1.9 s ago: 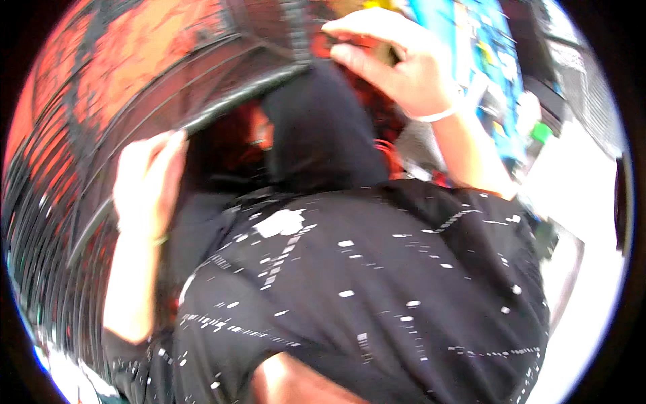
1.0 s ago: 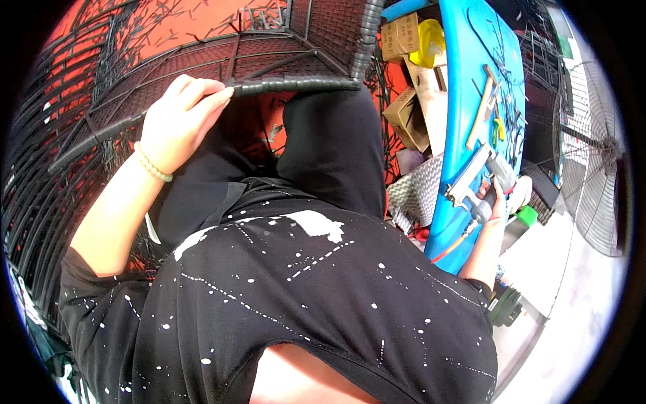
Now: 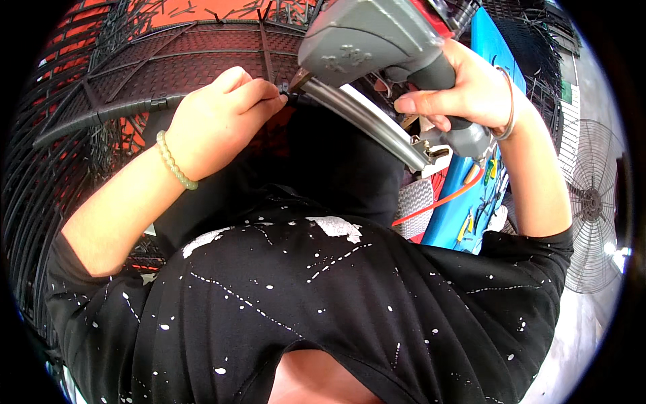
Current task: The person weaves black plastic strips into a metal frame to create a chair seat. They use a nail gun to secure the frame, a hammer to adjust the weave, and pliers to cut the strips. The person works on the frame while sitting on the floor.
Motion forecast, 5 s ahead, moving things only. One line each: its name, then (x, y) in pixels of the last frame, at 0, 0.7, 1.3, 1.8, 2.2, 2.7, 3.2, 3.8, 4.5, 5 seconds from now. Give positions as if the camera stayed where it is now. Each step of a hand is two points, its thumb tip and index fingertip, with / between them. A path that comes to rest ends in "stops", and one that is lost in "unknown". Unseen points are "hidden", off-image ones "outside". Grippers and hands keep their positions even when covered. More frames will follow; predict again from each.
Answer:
black woven chair frame: (257, 59) (260, 52) (258, 52) (265, 54) (263, 53) (264, 53) (264, 54) (261, 53) (271, 52) (276, 53)
gray pneumatic nail gun: (389, 71) (389, 55) (384, 51) (413, 46) (406, 63) (410, 70) (407, 72) (411, 71) (447, 90) (446, 104)
left hand: (262, 112)/(276, 101) (263, 113)/(278, 102) (260, 115)/(276, 102) (259, 110)/(274, 98) (263, 112)/(274, 98) (266, 111)/(276, 99) (266, 110)/(273, 98) (262, 110)/(274, 99) (267, 107)/(275, 94) (258, 94)/(259, 51)
right hand: (402, 109)/(397, 97) (400, 90)/(381, 78) (397, 89)/(379, 78) (406, 73)/(390, 66) (392, 88)/(392, 89) (393, 94)/(401, 97) (386, 91)/(403, 99) (390, 91)/(384, 90) (431, 102)/(412, 87) (435, 132)/(415, 106)

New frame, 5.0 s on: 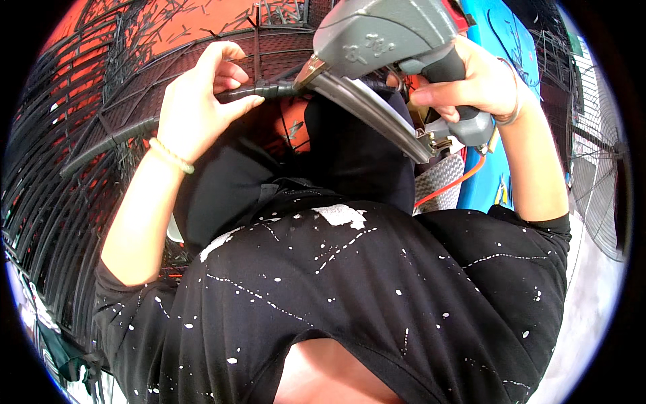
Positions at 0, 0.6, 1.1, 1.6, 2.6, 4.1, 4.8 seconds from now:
black woven chair frame: (257, 59) (245, 59) (234, 58) (237, 58) (235, 58) (243, 62) (262, 58)
gray pneumatic nail gun: (399, 66) (292, 73) (228, 77) (230, 78) (267, 53) (327, 38) (497, 98)
left hand: (251, 100)/(242, 61) (264, 106)/(257, 86) (263, 105)/(252, 86) (264, 107)/(253, 89) (264, 109)/(251, 90) (258, 109)/(249, 88) (253, 108)/(259, 78)
right hand: (422, 99)/(396, 78) (390, 104)/(380, 76) (375, 84)/(366, 65) (364, 72)/(350, 60) (364, 52)/(348, 49) (352, 50)/(346, 52) (478, 90)/(465, 92)

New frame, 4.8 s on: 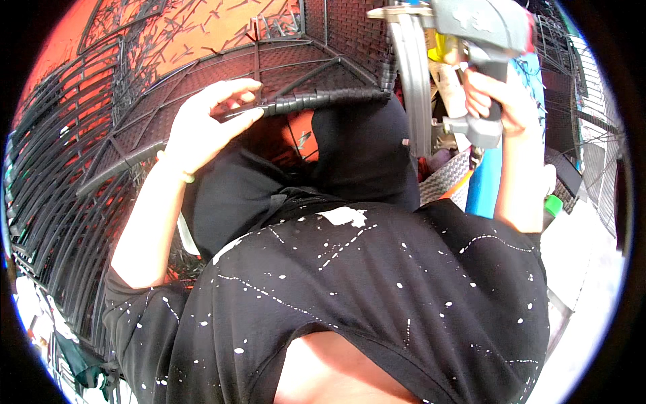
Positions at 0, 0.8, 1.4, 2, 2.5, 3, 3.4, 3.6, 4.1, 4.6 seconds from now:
black woven chair frame: (257, 69) (292, 62) (287, 48) (271, 55) (241, 73) (238, 73) stops
gray pneumatic nail gun: (464, 56) (527, 187) (512, 161) (506, 142) stops
wooden-handled hammer: (507, 101) (507, 101) (507, 101) (507, 101) (505, 72) (286, 69) (267, 77) (279, 19) (286, 80) (283, 90)
left hand: (253, 117)/(256, 88) (220, 96)/(226, 87) (220, 95)/(225, 76) (220, 102)/(222, 83) (232, 112)/(227, 91) (244, 109)/(237, 89) stops
right hand: (470, 73)/(459, 78) (518, 170)/(509, 159) (510, 150)/(498, 147) (485, 91)/(489, 100) (506, 79)/(499, 76) (388, 103)/(381, 110) (376, 103)/(379, 110) (384, 79)/(384, 90) (367, 125)/(377, 132) (361, 122)/(364, 137)

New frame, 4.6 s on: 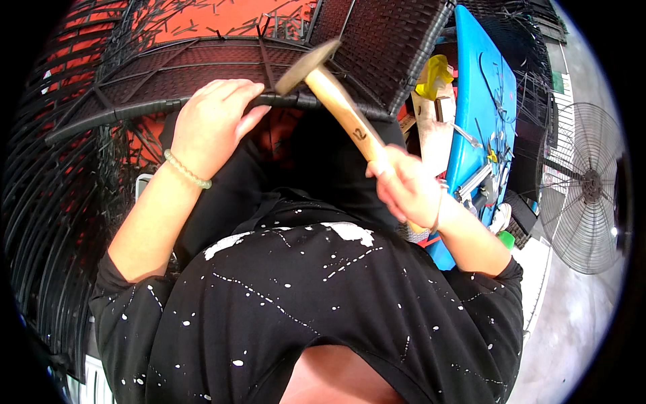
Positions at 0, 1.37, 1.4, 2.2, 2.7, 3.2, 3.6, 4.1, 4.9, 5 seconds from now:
black woven chair frame: (264, 67) (272, 62) (272, 62) (281, 63) (290, 63) (292, 62) (294, 63) (287, 60) (281, 60) (280, 58)
wooden-handled hammer: (341, 106) (359, 84) (350, 100) (383, 92) stops
left hand: (259, 109)/(257, 87) (263, 108)/(260, 87) (262, 108)/(259, 87) (258, 91)/(257, 72) (261, 93)/(269, 87) (264, 99)/(275, 88) (266, 112)/(275, 81) (260, 109)/(271, 88) (286, 112)/(298, 80) (282, 112)/(293, 86)
right hand: (383, 152)/(378, 165) (392, 147)/(403, 142) (390, 148)/(403, 144) (375, 131)/(359, 141) (367, 134)/(356, 144) unknown

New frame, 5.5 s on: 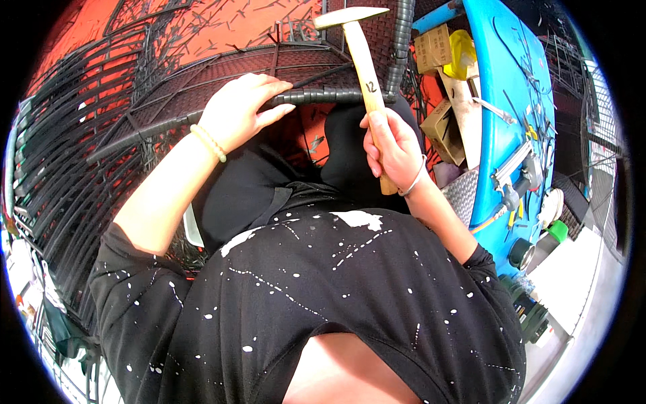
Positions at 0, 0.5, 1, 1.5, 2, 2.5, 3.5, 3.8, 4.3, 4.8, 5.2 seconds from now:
black woven chair frame: (275, 65) (267, 74) (272, 24) outside outside (375, 11) outside outside outside (195, 70) (211, 77)
wooden-handled hammer: (367, 73) (522, 85) (532, 102) (521, 89) (520, 95) stops
left hand: (284, 111)/(285, 83) (231, 115)/(221, 84) (248, 23)/(238, 7) outside outside (398, 71)/(387, 24) unknown
right hand: (374, 116)/(363, 127) (511, 105)/(503, 101) (539, 97)/(523, 92) (518, 92)/(517, 91) (511, 89)/(522, 85) (399, 84)/(409, 65) (414, 56)/(398, 66) (454, 35)/(426, 30) outside (221, 195)/(188, 168) (327, 17)/outside

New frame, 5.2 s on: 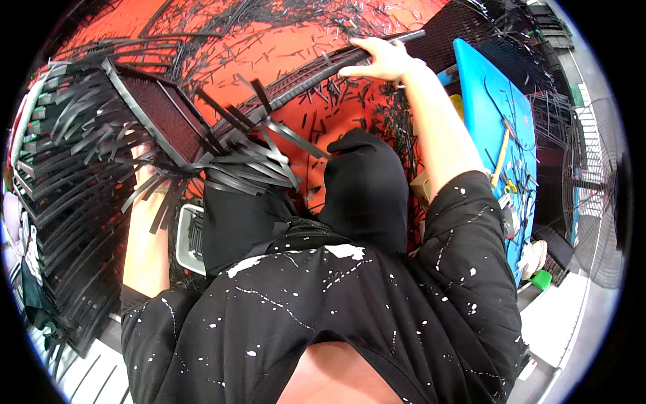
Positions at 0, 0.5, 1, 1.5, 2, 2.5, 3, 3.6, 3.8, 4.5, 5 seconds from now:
black woven chair frame: (242, 111) (280, 119) (281, 117) (278, 117) (279, 114) (275, 109) (277, 111) (282, 132) (283, 127) (268, 131) (268, 129)
left hand: (138, 122)/(160, 113) (139, 108)/(154, 101) unknown
right hand: (347, 80)/(354, 41) (379, 135)/(393, 127) (322, 139)/(324, 114) (286, 152)/(279, 143) (293, 161)/(292, 154) (316, 150)/(310, 124) (313, 137)/(317, 134) (296, 158)/(311, 144) (290, 148)/(298, 128) (281, 119)/(278, 111) (277, 116)/(274, 108)

